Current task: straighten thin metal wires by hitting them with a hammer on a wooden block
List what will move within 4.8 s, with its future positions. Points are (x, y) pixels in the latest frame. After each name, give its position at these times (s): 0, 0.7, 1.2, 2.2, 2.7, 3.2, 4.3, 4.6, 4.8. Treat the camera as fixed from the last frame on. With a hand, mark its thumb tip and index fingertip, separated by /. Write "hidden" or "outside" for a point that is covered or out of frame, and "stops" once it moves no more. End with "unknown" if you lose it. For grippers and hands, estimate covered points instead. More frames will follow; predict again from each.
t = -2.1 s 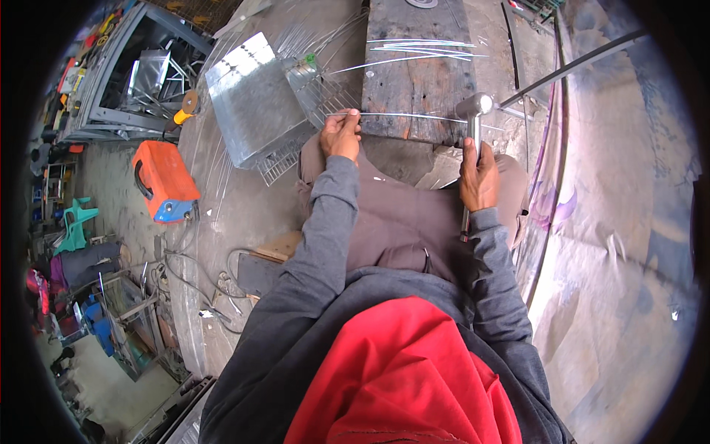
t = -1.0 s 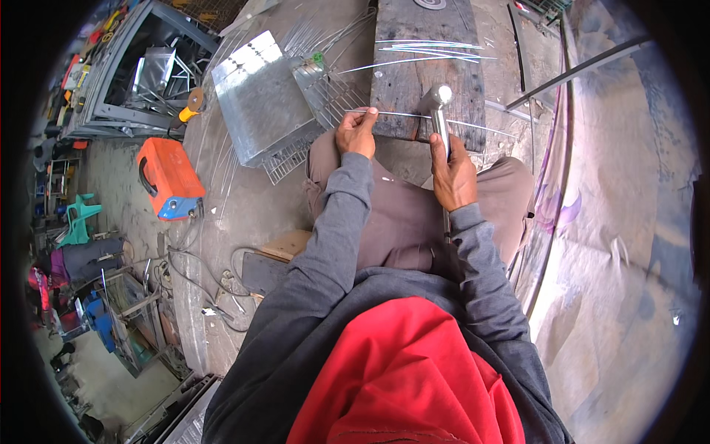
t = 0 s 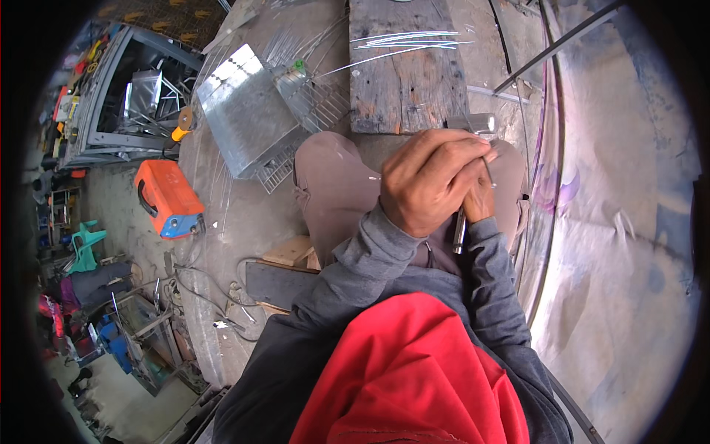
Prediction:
steel hammer: (469, 172) (461, 181) (459, 168) (462, 169) (468, 142) (461, 138) (464, 162) (464, 152) (463, 129)
thin metal wire: (472, 128) (472, 109) (380, 106) (374, 119) (371, 120) stops
left hand: (477, 155)/(473, 143) (483, 134)/(477, 120) (358, 123)/(337, 117) (308, 137)/(304, 137) (309, 135)/(305, 135) (310, 134)/(307, 135) (300, 138)/(295, 144) stops
right hand: (462, 158)/(457, 164) (459, 159)/(451, 166) (455, 159)/(454, 165) (462, 158)/(454, 173) (465, 134)/(461, 145) (451, 131)/(457, 141) (462, 151)/(457, 166) (461, 142)/(459, 156) (460, 122)/(460, 138)

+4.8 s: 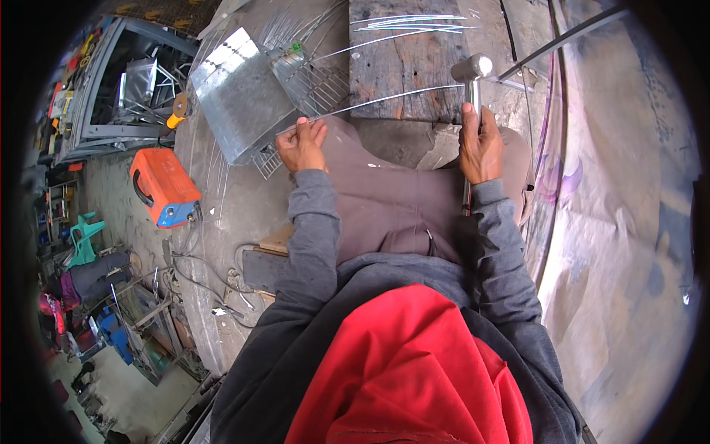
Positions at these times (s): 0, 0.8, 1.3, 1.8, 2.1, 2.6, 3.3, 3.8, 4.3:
steel hammer: (472, 117) (466, 118) (471, 145) (479, 123) (470, 120) (475, 143) (489, 121) (476, 126) (477, 143)
right hand: (469, 109)/(467, 125) (460, 108)/(464, 118) (466, 136)/(468, 146) (473, 115)/(472, 130) (464, 110)/(465, 124) (471, 128)/(471, 142) (486, 110)/(483, 126) (473, 114)/(474, 128) (472, 129)/(472, 145)

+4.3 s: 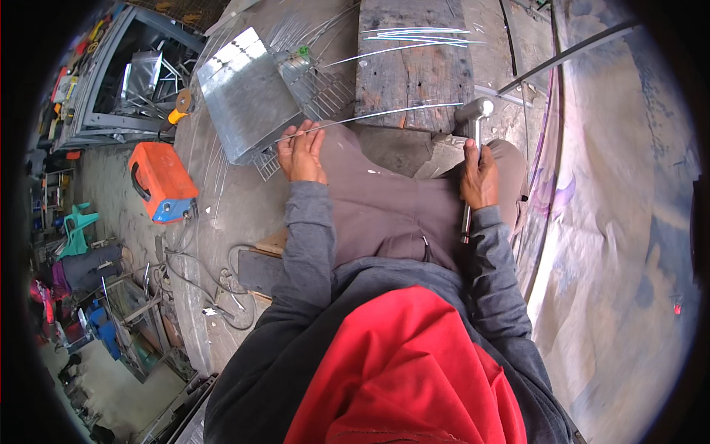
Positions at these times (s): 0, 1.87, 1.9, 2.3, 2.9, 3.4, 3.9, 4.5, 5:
steel hammer: (473, 155) (474, 142) (475, 144) (471, 174) (464, 203) (464, 208) (474, 169) (470, 162) (470, 139)
thin metal wire: (369, 115) (501, 155) (503, 156) (497, 137) (511, 150) (523, 137) (405, 111) (366, 118) (368, 118)
left hand: (300, 133)/(294, 127) (504, 190)/(511, 180) (505, 190)/(512, 181) (504, 163)/(500, 150) (504, 147)/(501, 131) (508, 135)/(503, 122) (393, 123)/(367, 109) (296, 136)/(290, 137) (297, 135)/(290, 137)
right hand: (469, 142)/(468, 157) (471, 157)/(463, 166) (473, 157)/(464, 165) (477, 154)/(459, 160) (477, 155)/(464, 159) (478, 155)/(462, 159) (483, 152)/(463, 160) (470, 148)/(459, 159) (469, 127)/(467, 135)

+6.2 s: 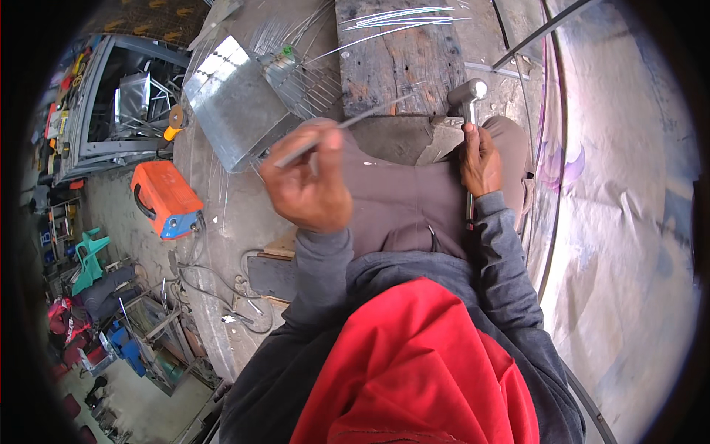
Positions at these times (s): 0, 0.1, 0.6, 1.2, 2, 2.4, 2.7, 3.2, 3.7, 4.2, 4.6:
steel hammer: (470, 135) (469, 137) (475, 123) (476, 122) (472, 140) (471, 140) (471, 139) (473, 140) (472, 113) (471, 119) (472, 120)
thin metal wire: (364, 114) (422, 133) (488, 137) (494, 131) (420, 76) (414, 117) (429, 130) (472, 151) (500, 121) stops
left hand: (329, 140)/(296, 139) (417, 158)/(385, 148) (508, 165)/(499, 158) (511, 164)/(506, 154) (410, 60)/(411, 60) (417, 127)/(408, 106) (423, 132)/(428, 116) (485, 151)/(483, 116) (536, 177)/(516, 146) (532, 177)/(520, 153) (526, 178)/(523, 157)
right hand: (468, 126)/(466, 141) (469, 127)/(461, 142) (486, 133)/(467, 139) (486, 141)/(468, 138) (477, 125)/(463, 136) (475, 124)/(461, 135) (476, 125)/(462, 135) (474, 127)/(461, 134) (472, 132)/(468, 143) (463, 134)/(465, 141) (471, 129)/(466, 144)

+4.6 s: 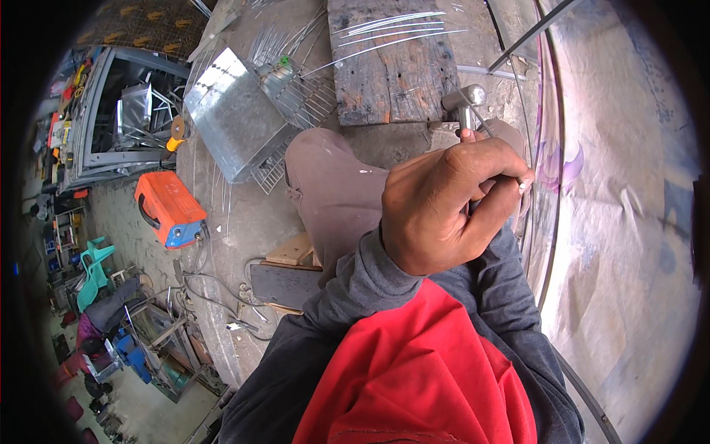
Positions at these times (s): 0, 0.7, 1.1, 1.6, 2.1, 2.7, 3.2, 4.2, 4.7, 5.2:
steel hammer: (467, 124) (467, 143) (465, 142) (463, 129) (449, 115) (465, 116) (474, 115) (454, 116) (443, 119) (429, 122)
thin metal wire: (483, 124) (355, 101) (354, 112) (355, 112) (354, 114) (358, 114) (358, 113) (354, 114) (359, 111) (366, 108)
left hand: (514, 180)/(507, 160) (288, 136)/(273, 122) (272, 154)/(269, 152) (283, 152)/(280, 149) (285, 151)/(282, 150) (284, 150)/(282, 149) (281, 151)/(280, 149) (282, 149)/(280, 152) (285, 143)/(285, 149) (294, 137)/(294, 144)
right hand: (465, 133)/(462, 148) (466, 131)/(457, 143) (466, 130)/(456, 143) (459, 120)/(458, 131) (441, 106)/(446, 115) (456, 101)/(462, 114) (467, 95)/(469, 113) (448, 108)/(451, 115) (433, 112)/(440, 119) (420, 115)/(430, 126)

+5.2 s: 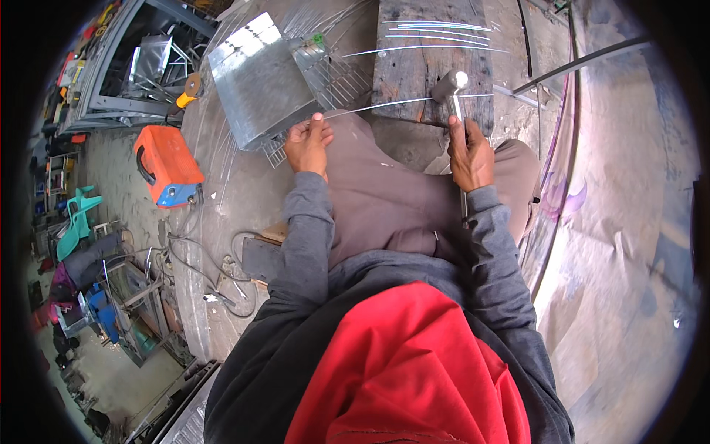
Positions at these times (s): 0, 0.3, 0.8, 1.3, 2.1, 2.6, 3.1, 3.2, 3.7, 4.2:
steel hammer: (458, 130) (464, 132) (464, 126) (466, 129) (487, 130) (485, 124) (478, 162) stops
thin metal wire: (397, 102) (401, 102) (407, 102) (410, 100) (503, 130) (514, 130) (417, 101) (399, 97) (373, 99) (383, 105)
left hand: (319, 114)/(316, 122) (326, 113)/(321, 120) (334, 113)/(327, 119) (333, 112)/(328, 118) (521, 184)/(518, 173) (534, 178)/(527, 163) (461, 142)/(444, 129) (362, 116)/(335, 110) (281, 134)/(279, 137) (291, 131)/(288, 135)
right hand: (453, 121)/(457, 134) (459, 123)/(460, 130) (457, 119)/(462, 122) (459, 119)/(464, 123) (482, 150)/(473, 157) (471, 153)/(472, 155) (480, 148)/(471, 154) stops

